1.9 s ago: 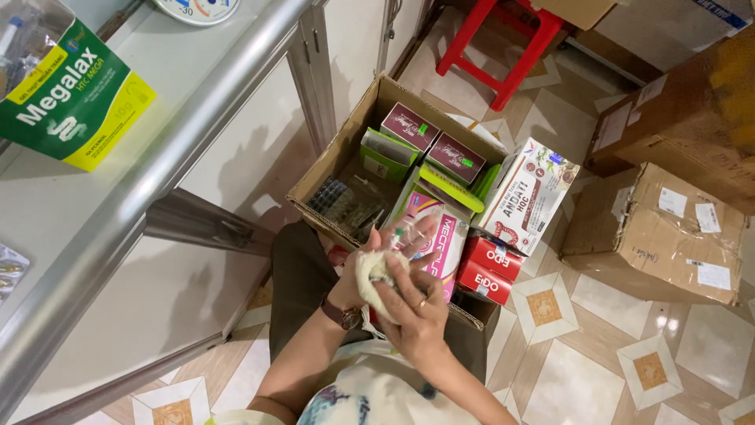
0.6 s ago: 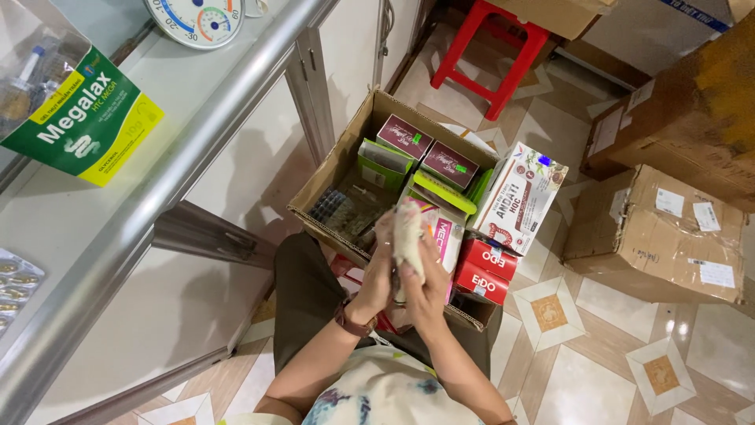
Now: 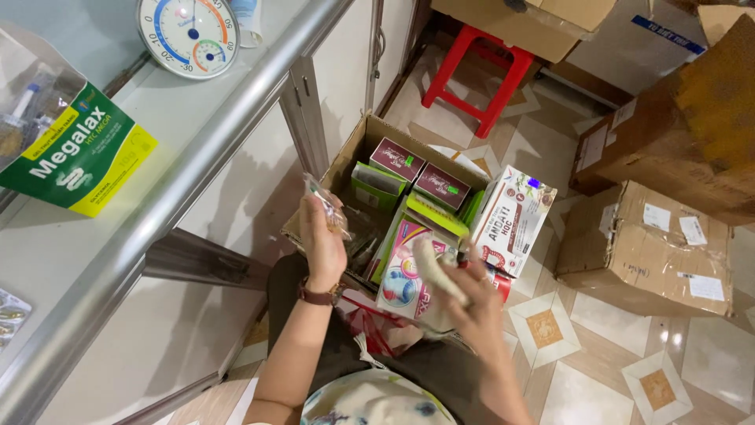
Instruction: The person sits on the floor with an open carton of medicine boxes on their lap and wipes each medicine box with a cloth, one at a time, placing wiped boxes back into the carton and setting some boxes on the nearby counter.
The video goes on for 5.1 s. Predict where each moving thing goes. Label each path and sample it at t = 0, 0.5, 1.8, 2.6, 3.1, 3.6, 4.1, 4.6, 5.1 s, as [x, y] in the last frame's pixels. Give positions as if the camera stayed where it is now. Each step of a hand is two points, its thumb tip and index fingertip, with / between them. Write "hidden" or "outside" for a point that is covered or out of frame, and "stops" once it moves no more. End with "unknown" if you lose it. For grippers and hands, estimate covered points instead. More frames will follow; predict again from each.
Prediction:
cream cloth with checkered trim: [436, 277] [474, 180] [488, 167] [498, 272] [483, 285] [487, 290] [446, 278] [383, 282] [393, 234]
clear-wrapped medicine tube: [327, 207] [373, 177] hidden hidden hidden hidden hidden hidden hidden
clear-wrapped medicine tube: hidden hidden hidden hidden hidden hidden [369, 225] [396, 234] [385, 245]
large green Stiprol box with flip lid: [434, 217] [436, 194] [442, 188] [443, 181] stops
left hand: [312, 200]/[328, 196] [356, 169]/[354, 163] [374, 179]/[376, 177] [396, 205]/[399, 176] [365, 225]/[364, 224] [363, 224]/[364, 220] [363, 212]/[369, 202] [378, 238]/[400, 210] [376, 252]/[409, 233]
right hand: [442, 293]/[437, 263] [492, 171]/[488, 167] [504, 154]/[501, 146] [528, 270]/[524, 258] [515, 283]/[510, 269] [516, 288]/[510, 273] [475, 276]/[466, 255] [387, 312]/[387, 287] [392, 247]/[396, 225]

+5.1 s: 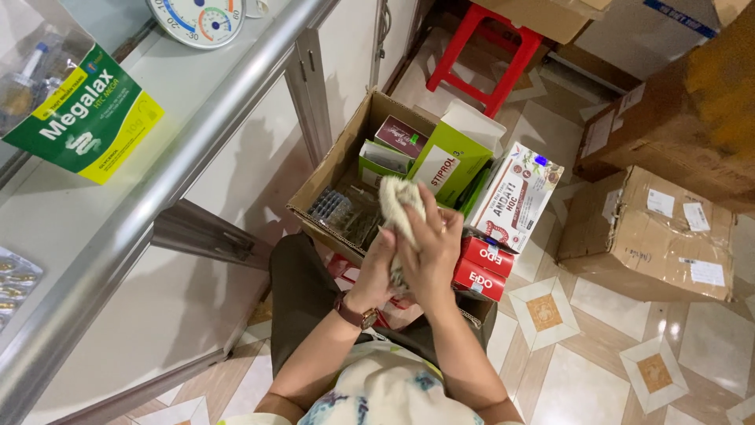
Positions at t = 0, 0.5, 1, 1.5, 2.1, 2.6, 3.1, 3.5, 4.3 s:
cream cloth with checkered trim: [400, 213] [443, 227] [402, 239] [401, 223] [374, 282] [434, 255] [403, 308] [423, 258] [452, 274]
clear-wrapped medicine tube: [392, 224] [382, 235] hidden hidden [383, 224] [410, 236] [386, 236] [393, 218] [390, 145]
left hand: [383, 230]/[416, 213] [366, 215]/[377, 184] [373, 227]/[404, 218] [387, 229]/[411, 208] [361, 221]/[395, 200] [393, 230]/[412, 205] [368, 221]/[394, 200] [387, 203]/[400, 199] [390, 147]/[387, 138]
right hand: [399, 225]/[403, 203] [481, 217]/[458, 200] [398, 263]/[406, 225] [394, 261]/[410, 216] [381, 302]/[378, 273] [435, 277]/[442, 248] [429, 322]/[418, 296] [436, 273]/[434, 256] [474, 287]/[466, 267]

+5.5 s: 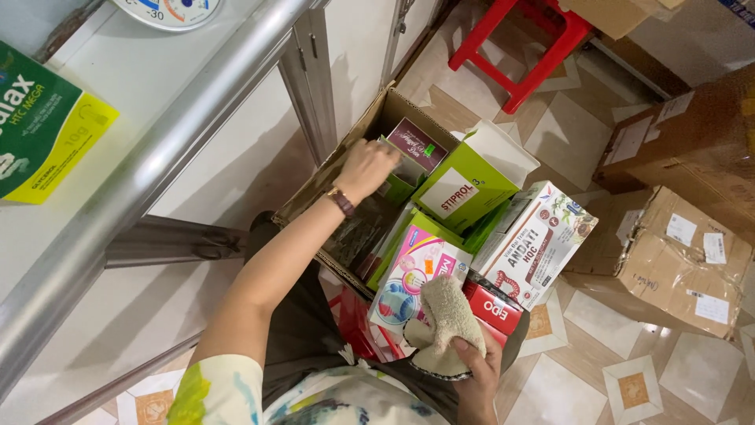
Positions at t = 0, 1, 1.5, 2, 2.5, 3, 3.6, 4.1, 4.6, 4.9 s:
cream cloth with checkered trim: [444, 326] [446, 326] [444, 324] [440, 324] [478, 319] [481, 309] [463, 304] [435, 325] [449, 312] [434, 331]
clear-wrapped medicine tube: hidden hidden hidden hidden hidden hidden [371, 231] [427, 291] [437, 291] [418, 289]
small green Stiprol box: [398, 184] [398, 184] [396, 171] [391, 166] [392, 163] [366, 210] stops
left hand: [390, 158]/[393, 158] [393, 150]/[390, 145] [380, 156]/[391, 159] [381, 189]/[385, 182] [400, 177]/[401, 170] [378, 232]/[378, 230] [390, 225]/[387, 224] [432, 292]/[435, 272] [392, 282]/[419, 253] [392, 257]/[423, 239]
right hand: [464, 345]/[456, 316] [465, 345]/[457, 316] [463, 343]/[454, 315] [459, 341]/[450, 313] [497, 335]/[488, 296] [505, 322]/[503, 284] [489, 318]/[481, 282] [446, 314]/[452, 278] [435, 319]/[457, 310] [415, 331]/[426, 325]

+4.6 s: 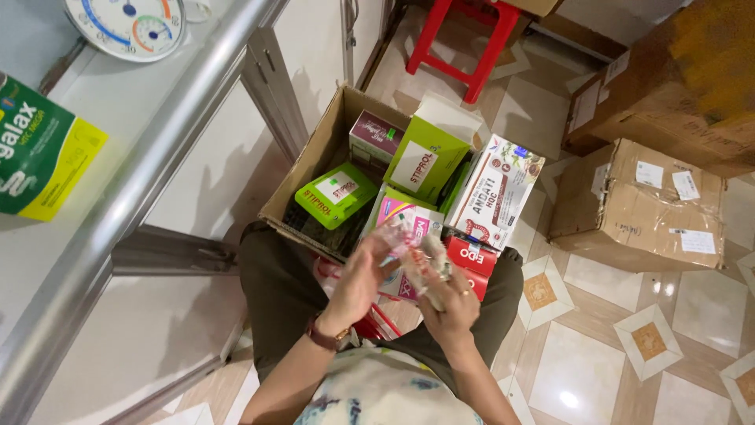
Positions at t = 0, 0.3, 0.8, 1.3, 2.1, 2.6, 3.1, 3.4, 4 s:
cream cloth with checkered trim: [429, 274] [419, 294] [393, 259] [402, 221] [417, 261] [371, 274] [353, 232] [332, 269] [389, 203]
clear-wrapped medicine tube: [408, 249] [391, 250] hidden hidden [395, 260] [384, 234] [331, 230] [304, 228] [286, 225]
left hand: [364, 245]/[388, 220] [361, 224]/[388, 206] [376, 234]/[401, 215] [391, 260]/[411, 231] [400, 248]/[399, 220] [347, 246]/[381, 205] [352, 243]/[376, 211] [286, 224]/[304, 197] [269, 219]/[251, 201]
right hand: [419, 284]/[435, 269] [403, 300]/[409, 288] [390, 293]/[403, 262] [403, 237]/[415, 203] [443, 271]/[431, 238] [368, 295]/[374, 262] [346, 260]/[356, 217] [346, 290]/[341, 265] [349, 224]/[352, 206]

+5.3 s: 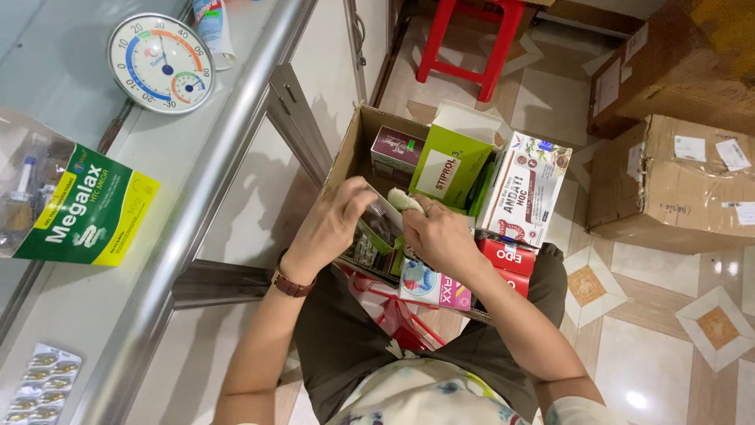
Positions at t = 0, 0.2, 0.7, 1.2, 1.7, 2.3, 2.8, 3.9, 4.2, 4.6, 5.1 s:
cream cloth with checkered trim: [405, 203] [403, 199] [397, 211] [382, 222] [443, 188] [482, 236] [479, 232] [481, 229] [489, 233] [471, 247] [440, 276]
clear-wrapped medicine tube: hidden hidden hidden hidden hidden hidden hidden hidden [366, 209] [367, 192] [396, 235]
small green Stiprol box: [375, 227] [379, 221] [371, 232] [363, 239] [360, 176] [377, 170] stops
left hand: [360, 209]/[370, 198] [373, 235]/[376, 211] [367, 253]/[384, 247] [364, 250]/[369, 244] [356, 180]/[360, 177] [375, 172]/[375, 170] [379, 201]/[380, 196] [369, 212]/[369, 208] [364, 207]/[364, 198] [365, 193]/[367, 180] [382, 235]/[385, 206]
right hand: [408, 224]/[412, 220] [408, 221]/[412, 217] [411, 238]/[412, 232] [398, 248]/[398, 242] [447, 194]/[442, 183] [498, 235]/[494, 229] [498, 232]/[492, 226] [501, 228]/[496, 223] [512, 234]/[508, 229] [506, 257]/[506, 201] [461, 263]/[461, 239]

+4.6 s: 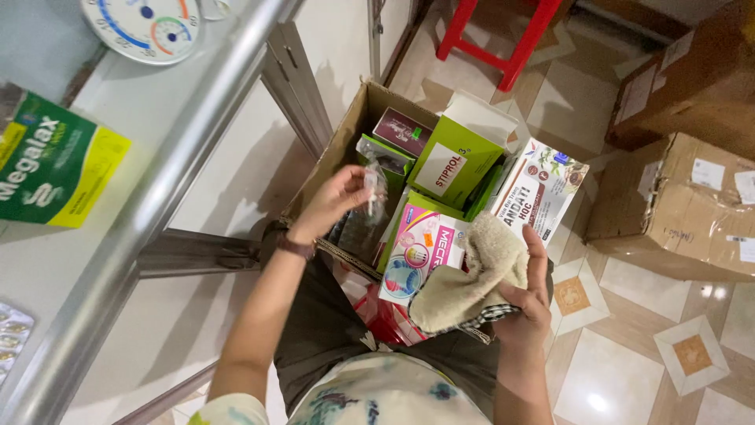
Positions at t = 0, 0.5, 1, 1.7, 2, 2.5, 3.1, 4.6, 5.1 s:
cream cloth with checkered trim: [474, 274] [436, 293] [449, 309] [468, 308] [446, 321] [510, 297] [442, 308] [433, 328] [459, 337]
clear-wrapped medicine tube: [373, 192] [396, 249] [422, 271] [453, 281] [447, 271] [420, 252] [416, 250] [396, 271] [414, 270]
left hand: [371, 194]/[375, 179] [382, 249]/[389, 215] [401, 255]/[412, 244] [417, 246]/[420, 246] [413, 233]/[426, 231] [410, 231]/[420, 199] [393, 223]/[426, 196] [402, 251]/[415, 215] [413, 296]/[433, 240]
right hand: [510, 293]/[520, 230] [460, 284]/[464, 257] [450, 299]/[456, 288] [486, 295]/[486, 289] [481, 294]/[477, 288] [537, 317]/[528, 271] [451, 321]/[456, 298] [453, 337]/[449, 305] [466, 352]/[460, 305]

